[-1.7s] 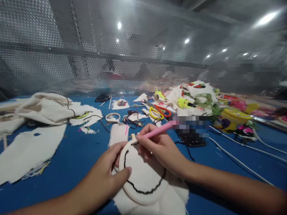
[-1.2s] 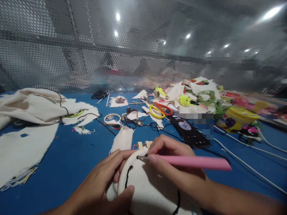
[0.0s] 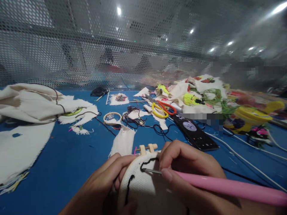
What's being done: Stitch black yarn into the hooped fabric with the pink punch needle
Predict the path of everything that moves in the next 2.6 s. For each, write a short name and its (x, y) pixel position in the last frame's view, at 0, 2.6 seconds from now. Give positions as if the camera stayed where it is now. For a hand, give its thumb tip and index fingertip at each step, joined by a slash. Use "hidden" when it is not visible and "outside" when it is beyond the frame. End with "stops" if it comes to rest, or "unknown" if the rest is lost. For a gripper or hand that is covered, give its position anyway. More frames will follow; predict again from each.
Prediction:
embroidery hoop with white fabric: (148, 191) outside
left hand: (137, 197)/(140, 153) (172, 146)/(161, 148)

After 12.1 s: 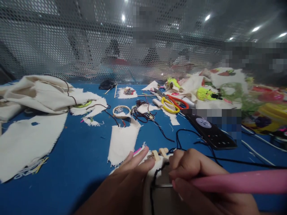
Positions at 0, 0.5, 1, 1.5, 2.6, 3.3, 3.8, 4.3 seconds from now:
pink punch needle: (233, 183) (213, 197) (178, 156) (171, 171) (194, 131) (235, 142) (241, 151) (194, 165)
embroidery hoop with white fabric: hidden hidden hidden (153, 203) (188, 191) (178, 186) (176, 187) (174, 195)
right hand: (178, 171)/(184, 193) (155, 193)/(155, 192) (156, 190)/(148, 185) (143, 199)/(148, 206) (177, 148)/(174, 152) (191, 145)/(199, 159) (196, 150)/(202, 165) (167, 167)/(172, 173)

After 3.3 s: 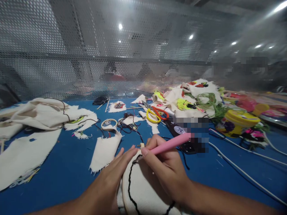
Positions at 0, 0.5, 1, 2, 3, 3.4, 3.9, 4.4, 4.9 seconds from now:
pink punch needle: (170, 145) (169, 150) (149, 165) (171, 156) (144, 159) (145, 156) (144, 154) (161, 154) (154, 158)
embroidery hoop with white fabric: (147, 188) (146, 189) (142, 196) (142, 190) (138, 200) (139, 197) (136, 200) (138, 193) (137, 195)
left hand: (134, 209)/(137, 149) (133, 208)/(136, 149) (135, 209)/(135, 148) (135, 203)/(137, 147) (138, 189)/(135, 146) (136, 200)/(133, 146) (141, 194)/(141, 149) (136, 186)/(139, 148) (135, 186)/(138, 149)
right hand: (140, 148)/(150, 159) (140, 151)/(150, 163) (129, 168)/(132, 173) (139, 161)/(145, 168) (125, 177)/(131, 180) (123, 175)/(126, 175) (121, 174)/(123, 178) (131, 168)/(134, 169) (128, 174)/(128, 176)

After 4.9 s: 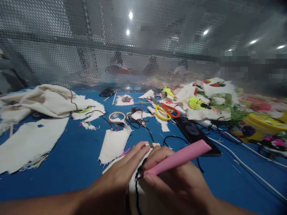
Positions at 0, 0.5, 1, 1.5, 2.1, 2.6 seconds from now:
pink punch needle: (178, 159) (160, 205) (189, 167) (195, 169) (197, 174) (161, 142)
embroidery hoop with white fabric: (150, 194) (146, 198) (152, 195) (152, 196) (150, 195) (153, 188)
left hand: (146, 184)/(150, 145) (144, 188)/(149, 147) (149, 189)/(151, 146) (150, 192)/(149, 147) (149, 192)/(149, 146) outside/(152, 143)
right hand: (148, 174)/(146, 175) (136, 201)/(137, 197) (155, 179)/(149, 181) (155, 181)/(153, 184) (153, 189)/(153, 187) (141, 163)/(140, 160)

